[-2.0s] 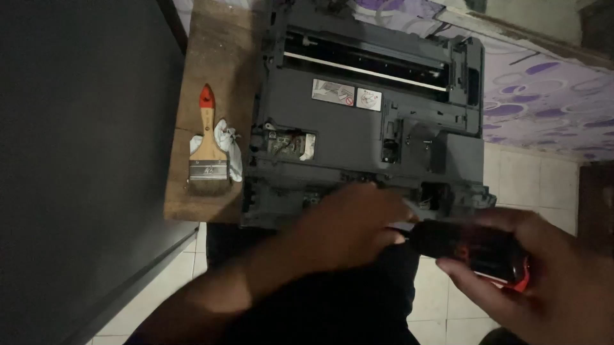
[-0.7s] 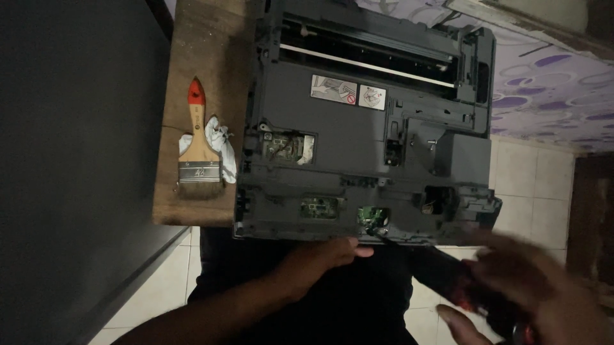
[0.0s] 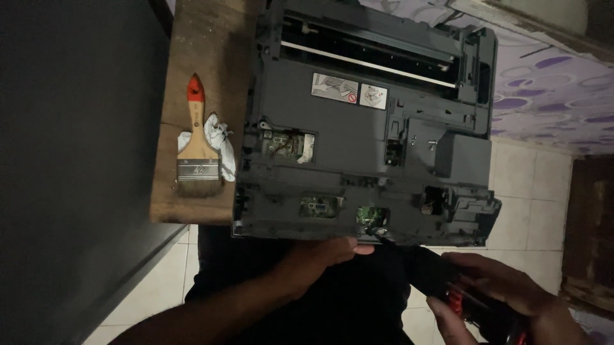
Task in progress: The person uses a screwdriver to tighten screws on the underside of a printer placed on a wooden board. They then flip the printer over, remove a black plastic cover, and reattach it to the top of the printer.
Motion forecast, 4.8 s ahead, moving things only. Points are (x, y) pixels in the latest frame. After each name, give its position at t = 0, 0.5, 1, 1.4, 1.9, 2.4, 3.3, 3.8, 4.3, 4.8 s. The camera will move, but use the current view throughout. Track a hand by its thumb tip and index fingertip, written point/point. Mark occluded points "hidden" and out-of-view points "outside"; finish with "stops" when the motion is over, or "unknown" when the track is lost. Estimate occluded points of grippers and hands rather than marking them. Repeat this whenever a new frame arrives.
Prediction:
black and red screwdriver: (453, 287) (445, 284) outside (571, 178) (563, 169) outside outside (473, 334) (344, 278) (325, 255)
small silver screw: (433, 145) (433, 145) (433, 145) (433, 145) (433, 145) (456, 179) hidden hidden (276, 238) (270, 230)
left hand: (354, 241)/(362, 245) (345, 246)/(366, 252) (346, 247)/(368, 234) (352, 310)/(368, 237) (351, 241)/(371, 249) (444, 225)/(462, 150) (418, 213)/(398, 210) (315, 225)/(329, 215) (225, 223)/(233, 197) (214, 213)/(234, 199)
right hand: (478, 292)/(452, 263) (406, 305)/(403, 247) (585, 220)/(576, 191) (515, 163)/(539, 148) (505, 158)/(526, 141) outside (550, 304)/(555, 260) (362, 322)/(379, 289) (280, 296)/(292, 258) (255, 280)/(276, 242)

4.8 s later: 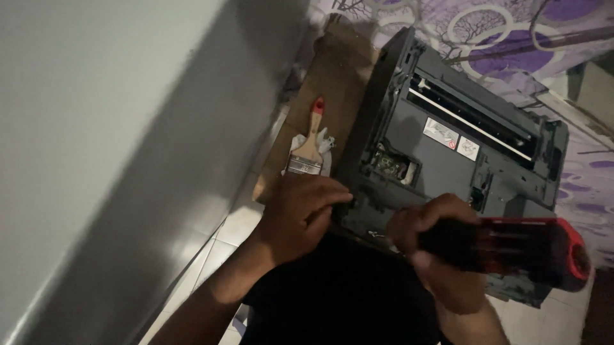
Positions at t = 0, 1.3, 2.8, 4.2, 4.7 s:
black and red screwdriver: (485, 246) (435, 210) (440, 228) hidden (430, 213)
left hand: (325, 206)/(350, 199) (339, 218)/(355, 197) (406, 236)/(386, 235) (376, 227)/(362, 241) (373, 216)/(391, 215)
right hand: (413, 255)/(424, 232) (370, 221)/(377, 209) (389, 259)/(442, 218) (416, 277)/(394, 212) (425, 259)/(402, 223)

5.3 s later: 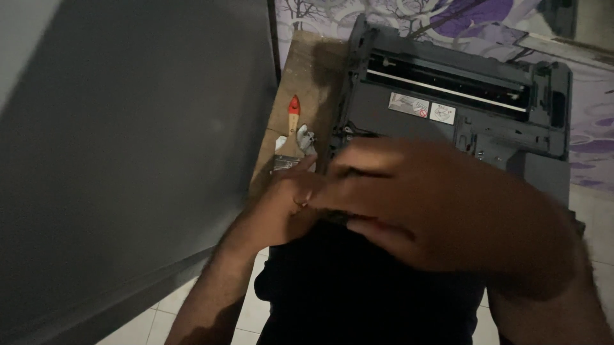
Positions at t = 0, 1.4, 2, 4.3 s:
black and red screwdriver: hidden (399, 209) outside hidden
left hand: (324, 197)/(300, 213) (371, 205)/(343, 220) (436, 194)/(444, 178) (344, 190)/(342, 172)
right hand: (354, 226)/(300, 192) (367, 245)/(370, 174) (559, 226)/(558, 213) unknown

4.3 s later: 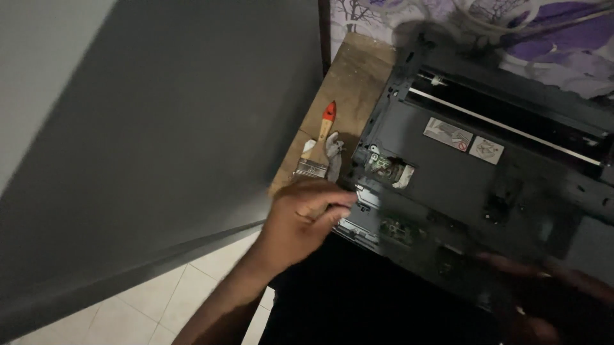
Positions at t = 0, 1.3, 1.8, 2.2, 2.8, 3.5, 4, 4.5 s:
black and red screwdriver: hidden (475, 301) (460, 274) (458, 265) (431, 255) (388, 221) (379, 207) (376, 229)
left hand: (354, 211)/(355, 193) (356, 229)/(353, 228) (354, 226)/(352, 227) (357, 223)/(355, 225) (358, 223)/(362, 223) (336, 223)/(345, 220) (336, 220)/(342, 222) (356, 245)/(346, 233)

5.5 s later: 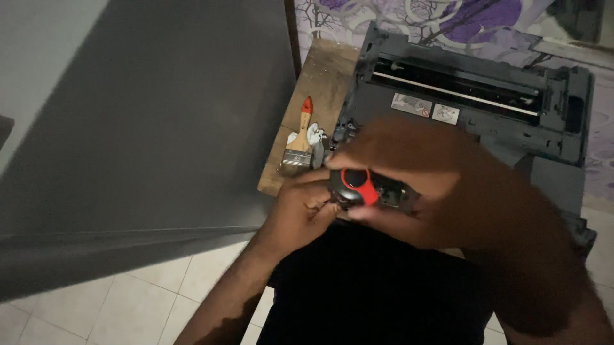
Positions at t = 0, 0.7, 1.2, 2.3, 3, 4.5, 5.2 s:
black and red screwdriver: (352, 188) (368, 188) (358, 189) (350, 191) (353, 182) (359, 177) (352, 199)
left hand: (342, 197)/(342, 206) (340, 197)/(350, 187) (352, 196)/(351, 188) (338, 197)/(351, 190) (340, 200)/(345, 195) (335, 194)/(336, 199) (334, 196)/(344, 196)
right hand: (349, 209)/(335, 163) (333, 204)/(356, 181) (328, 219)/(340, 180) (348, 214)/(314, 174) (340, 211)/(342, 184) (333, 198)/(351, 162) (339, 218)/(315, 182)

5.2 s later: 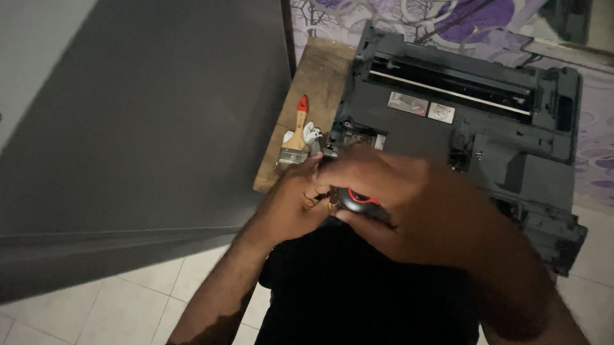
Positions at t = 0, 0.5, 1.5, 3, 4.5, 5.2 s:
black and red screwdriver: (355, 197) (376, 185) (333, 78) (329, 84) stops
dark grey printer: (453, 145) (453, 145) (453, 145) (442, 168) (481, 198) (495, 220)
left hand: (333, 195)/(344, 195) (356, 197)/(364, 199) (332, 90)/(327, 90) (324, 164)/(319, 135) (363, 120)/(357, 104) (356, 185)/(368, 172)
right hand: (341, 217)/(318, 180) (346, 201)/(357, 156) (584, 265)/outside (551, 250)/(551, 221) outside outside

